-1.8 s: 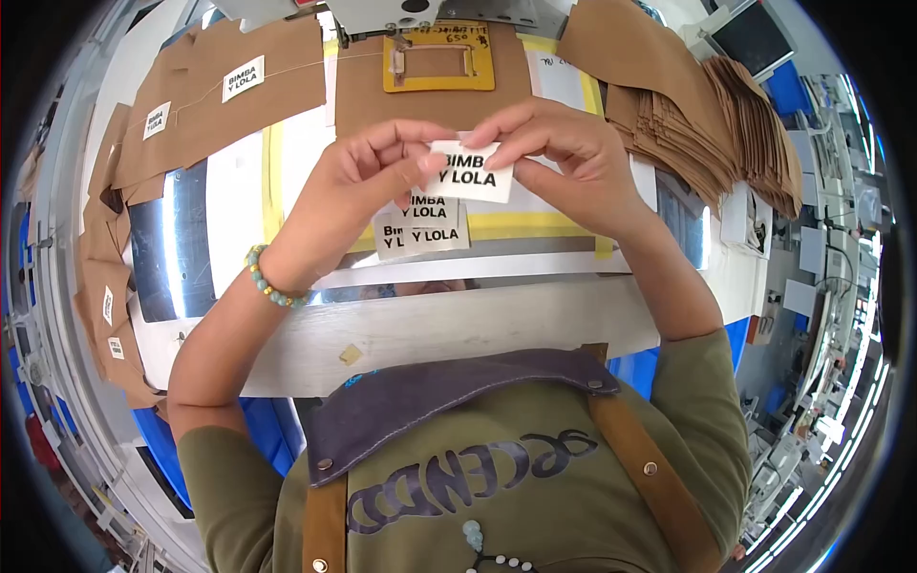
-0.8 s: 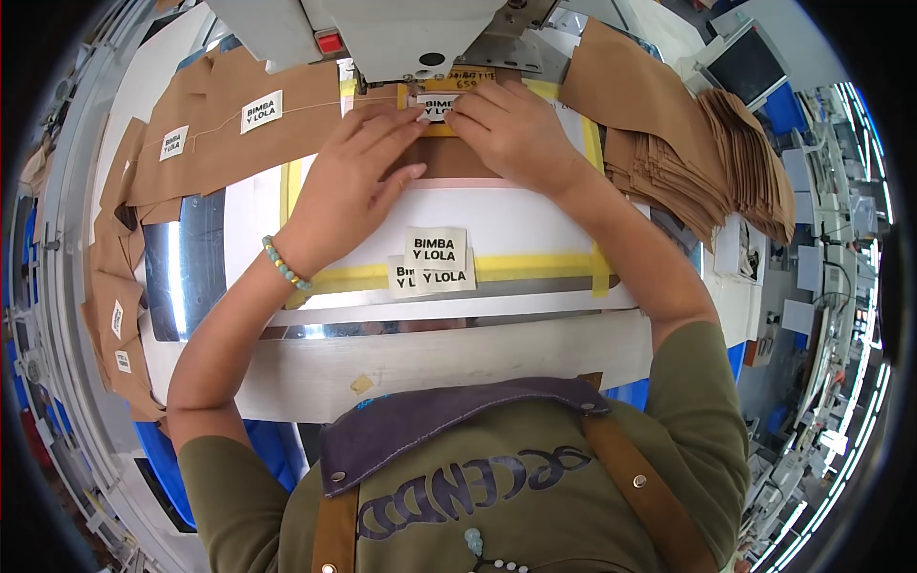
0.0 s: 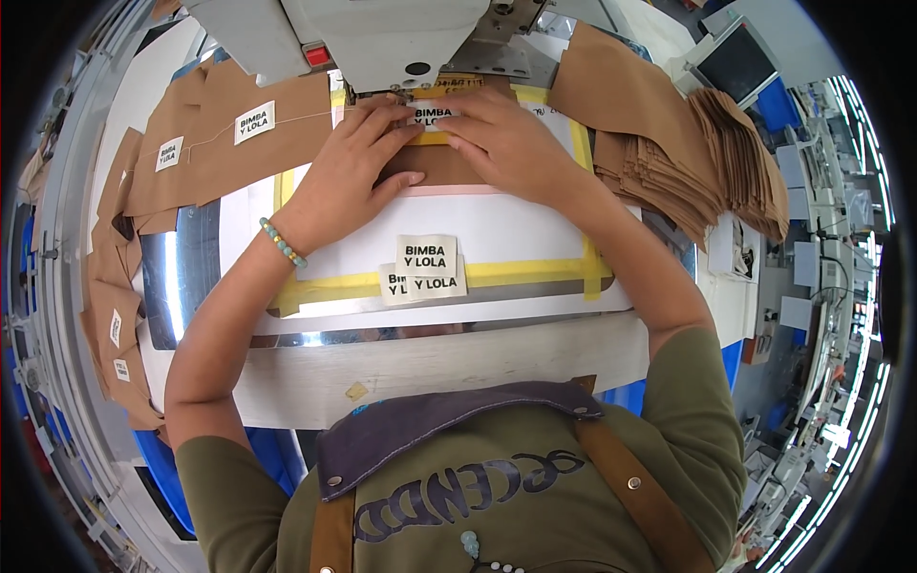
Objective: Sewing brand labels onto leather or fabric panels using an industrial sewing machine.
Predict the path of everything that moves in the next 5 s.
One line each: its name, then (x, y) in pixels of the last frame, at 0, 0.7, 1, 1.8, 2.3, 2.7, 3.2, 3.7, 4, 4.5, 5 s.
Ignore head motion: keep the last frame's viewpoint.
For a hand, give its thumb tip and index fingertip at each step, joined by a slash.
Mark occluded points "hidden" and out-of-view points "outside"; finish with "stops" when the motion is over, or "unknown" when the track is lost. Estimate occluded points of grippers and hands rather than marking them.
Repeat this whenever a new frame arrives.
white BIMBA Y LOLA label: (433, 116) (435, 116) (435, 118) (427, 93) (436, 96) (397, 117) (397, 119) (394, 115) (390, 97) (388, 99) (428, 112)
brown fabric panel: (437, 145) (423, 148) (424, 149) (420, 126) (440, 124) (409, 142) (409, 144) (406, 139) (403, 120) (396, 125) (428, 137)
left hand: (409, 174)/(416, 128) (504, 421)/(548, 376) outside outside (351, 197)/(374, 143) (373, 170)/(393, 127) (379, 168)/(397, 130) (382, 165)/(398, 125) (377, 144)/(394, 108) (322, 160)/(324, 111) (356, 174)/(368, 133)
right hand: (452, 148)/(441, 126) (441, 155)/(423, 131) (443, 157)/(425, 133) (440, 131)/(426, 104) (562, 88)/(555, 64) (561, 93)/(552, 76) (553, 98)/(543, 85) (550, 97)/(543, 86) (549, 98)/(542, 88) (484, 159)/(475, 137) (491, 171)/(503, 148)

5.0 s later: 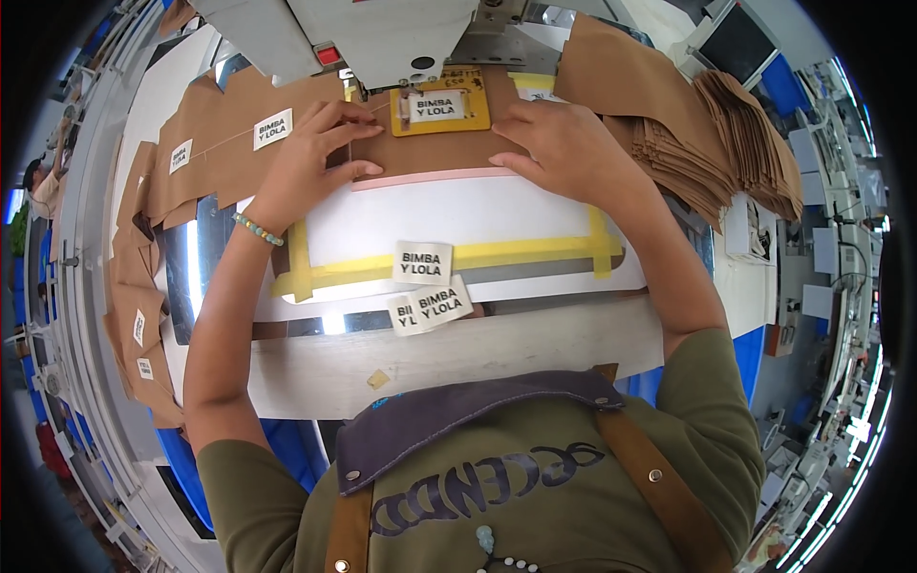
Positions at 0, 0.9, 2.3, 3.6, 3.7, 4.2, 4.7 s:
white BIMBA Y LOLA label: (436, 106) (443, 108) (443, 107) (251, 157) stops
brown fabric panel: (436, 129) (440, 130) (445, 118) (261, 144) (256, 148) stops
brown fabric panel: (628, 74) (628, 74) (628, 74) (623, 79) (616, 73) (473, 123) (436, 138)
brown fabric panel with label: (272, 130) (272, 130) (272, 130) (190, 153) (186, 157) (192, 172) (192, 172)
brown fabric panel with label: (182, 155) (182, 155) (182, 155) (163, 163) (161, 167) stops
left hand: (369, 169)/(378, 129) (368, 169)/(381, 139) (378, 153)/(385, 132) (197, 204)/(205, 176) (191, 213)/(202, 179) (368, 218)/(401, 173) (375, 228)/(383, 174)
right hand: (500, 160)/(510, 137) (509, 165)/(525, 159) (416, 171)/(416, 165) (611, 105)/(602, 90) (606, 105)/(598, 93) (474, 175)/(454, 166) (523, 190)/(526, 145)

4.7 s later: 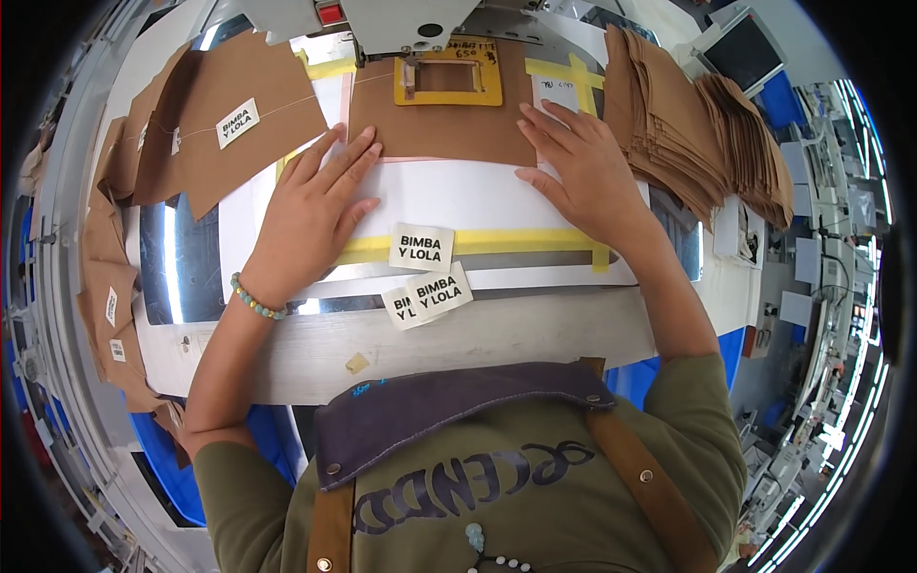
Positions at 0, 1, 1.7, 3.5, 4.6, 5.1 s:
white BIMBA Y LOLA label: (421, 246) (421, 246) (421, 246) (421, 246) (442, 86) (439, 84)
white BIMBA Y LOLA label: (440, 291) (440, 291) (440, 291) (432, 285) (446, 183) (446, 183)
left hand: (362, 204)/(375, 147) (343, 191)/(354, 141) (363, 207)/(371, 146) (434, 311)/(459, 221) (414, 140)/(423, 94) (396, 134)/(402, 97)
right hand: (519, 173)/(526, 128) (522, 189)/(515, 127) (531, 189)/(515, 145) (503, 224)/(485, 212) (487, 119)/(476, 102) (453, 121)/(435, 99)

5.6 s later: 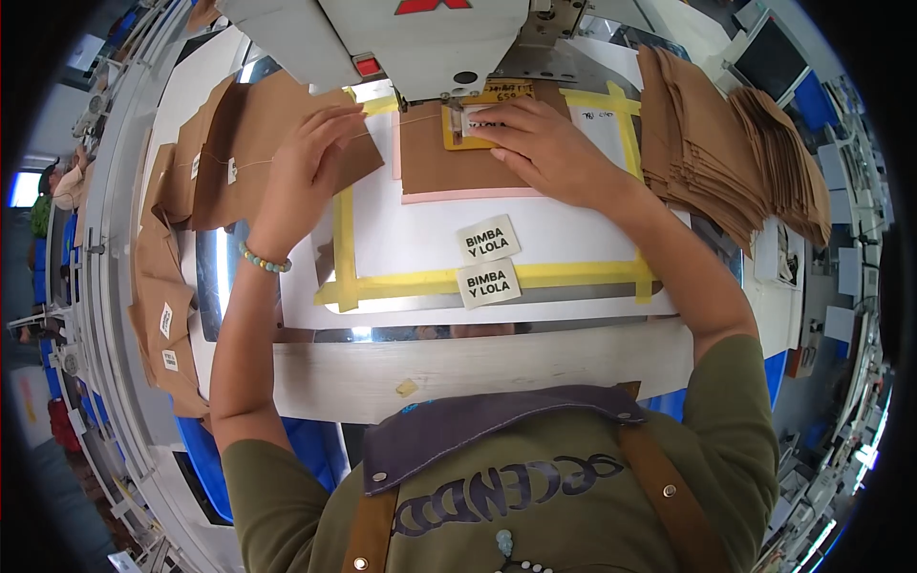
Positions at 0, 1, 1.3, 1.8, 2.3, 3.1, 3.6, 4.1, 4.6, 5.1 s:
white BIMBA Y LOLA label: (287, 165) (287, 165) (287, 165) (287, 165) (287, 165) (287, 165) (287, 165) (287, 165) (287, 165) (235, 182)
white BIMBA Y LOLA label: (484, 123) (489, 101) (486, 100) (453, 114) (440, 122) (440, 108) (434, 106) (451, 110) (446, 151) (303, 175)
brown fabric panel: (284, 138) (284, 138) (284, 138) (284, 138) (284, 138) (284, 138) (284, 138) (284, 138) (284, 138) (241, 165)
brown fabric panel: (473, 152) (478, 131) (486, 127) (462, 141) (449, 149) (448, 134) (447, 130) (453, 133) (451, 155) (314, 169)
brown fabric panel with label: (229, 168) (229, 168) (229, 168) (229, 168) (229, 168) (229, 168) (229, 168) (229, 168) (229, 168) (192, 162)
brown fabric panel with label: (196, 163) (196, 163) (196, 163) (196, 163) (196, 163) (196, 163) (196, 163) (196, 163) (196, 163) (160, 194)
left hand: (340, 147)/(359, 119) (368, 154)/(375, 119) (310, 141)/(318, 112) (415, 168)/(431, 131) (427, 164)/(442, 132) (434, 148)/(443, 118) (384, 163)/(377, 117) (389, 157)/(391, 129) (368, 187)/(369, 180) (249, 218)/(236, 202)
right hand: (496, 154)/(473, 133) (489, 146)/(475, 112) (572, 134)/(557, 104) (614, 94)/(606, 80) (602, 101)/(595, 91) (600, 102)/(595, 93) (544, 151)/(532, 132) (539, 171)/(545, 148) (540, 197)/(538, 191) (703, 139)/(702, 122)

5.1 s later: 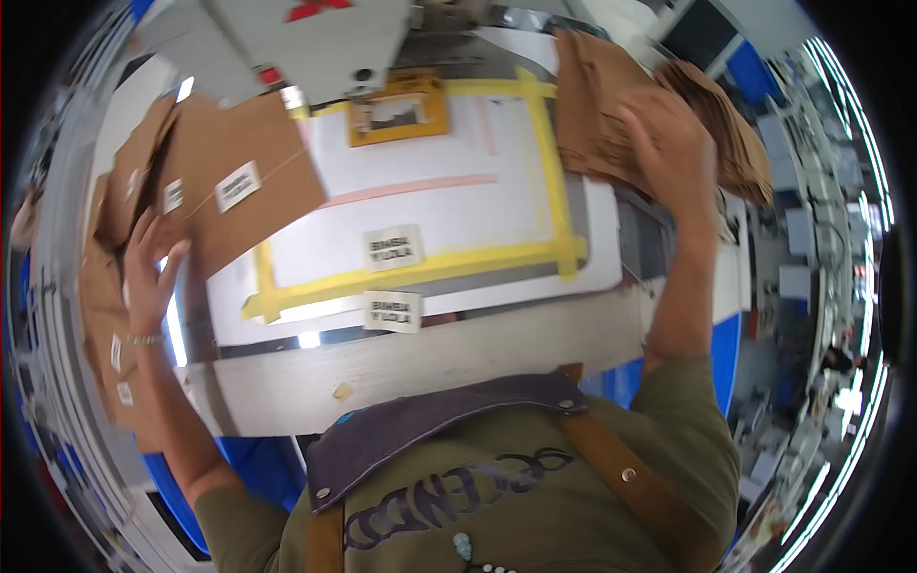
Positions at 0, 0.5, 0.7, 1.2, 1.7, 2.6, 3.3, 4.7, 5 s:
white BIMBA Y LOLA label: (173, 196) (186, 208) (169, 249) (164, 243) (137, 281) (142, 274) stops
brown fabric panel: (179, 179) (184, 206) (164, 248) (158, 246) (130, 285) (142, 274) stops
brown fabric panel: hidden hidden hidden hidden (616, 81) (633, 90) (631, 89) (659, 60) (639, 19)
brown fabric panel with label: (135, 179) (120, 227) (103, 325) (136, 372) stops
brown fabric panel with label: (106, 212) (94, 249) (101, 359) (152, 416) hidden hidden hidden hidden hidden
left hand: (188, 233)/(176, 218) (164, 208)/(142, 213) (154, 256)/(147, 301) (163, 213)/(138, 214) (178, 190)/(157, 173) (251, 189)/(255, 153) (333, 234)/(348, 203) stops
right hand: (628, 118)/(626, 102) (650, 132)/(646, 111) (648, 130)/(644, 108) unknown

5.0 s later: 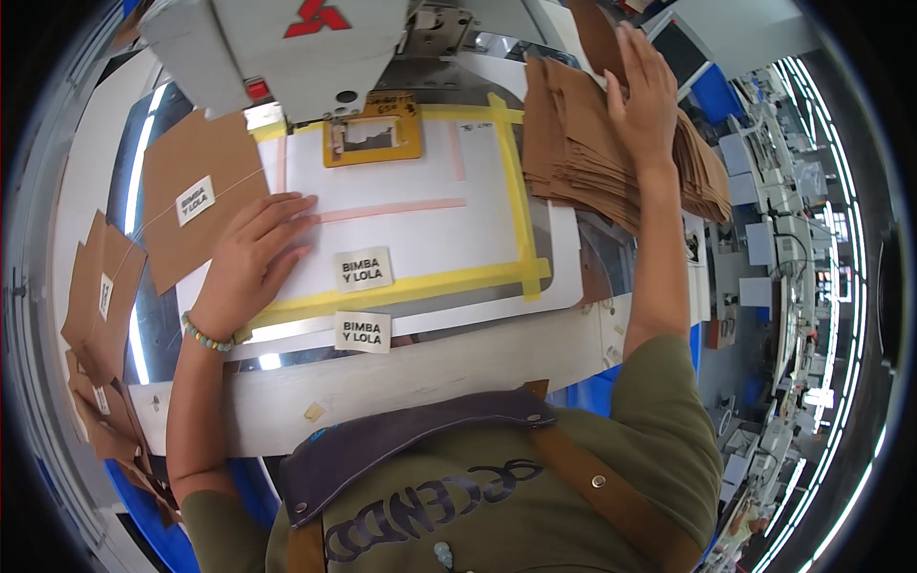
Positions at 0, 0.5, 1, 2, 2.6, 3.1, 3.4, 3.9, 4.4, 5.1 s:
white BIMBA Y LOLA label: (362, 268) (362, 268) (362, 268) (362, 268) (362, 268) (362, 268) (360, 267) (362, 146) stops
brown fabric panel: (602, 40) (455, 138) (377, 159) (369, 167) (366, 166) (362, 173) stops
left hand: (295, 253)/(310, 221) (301, 258)/(308, 232) (317, 252)/(322, 205) (300, 255)/(303, 193) (283, 250)/(296, 199) (278, 247)/(296, 202) (282, 248)/(297, 204) (313, 241)/(329, 195) (336, 204)/(345, 151) (325, 188)/(337, 154)
right hand: (604, 74)/(619, 38) (410, 206)/(388, 194) (434, 210)/(420, 188) (456, 232)/(445, 173) (465, 237)/(450, 182) (450, 248)/(435, 216) (397, 288)/(391, 281) (400, 159)/(392, 152) (401, 182)/(397, 153) (369, 178)/(355, 155)

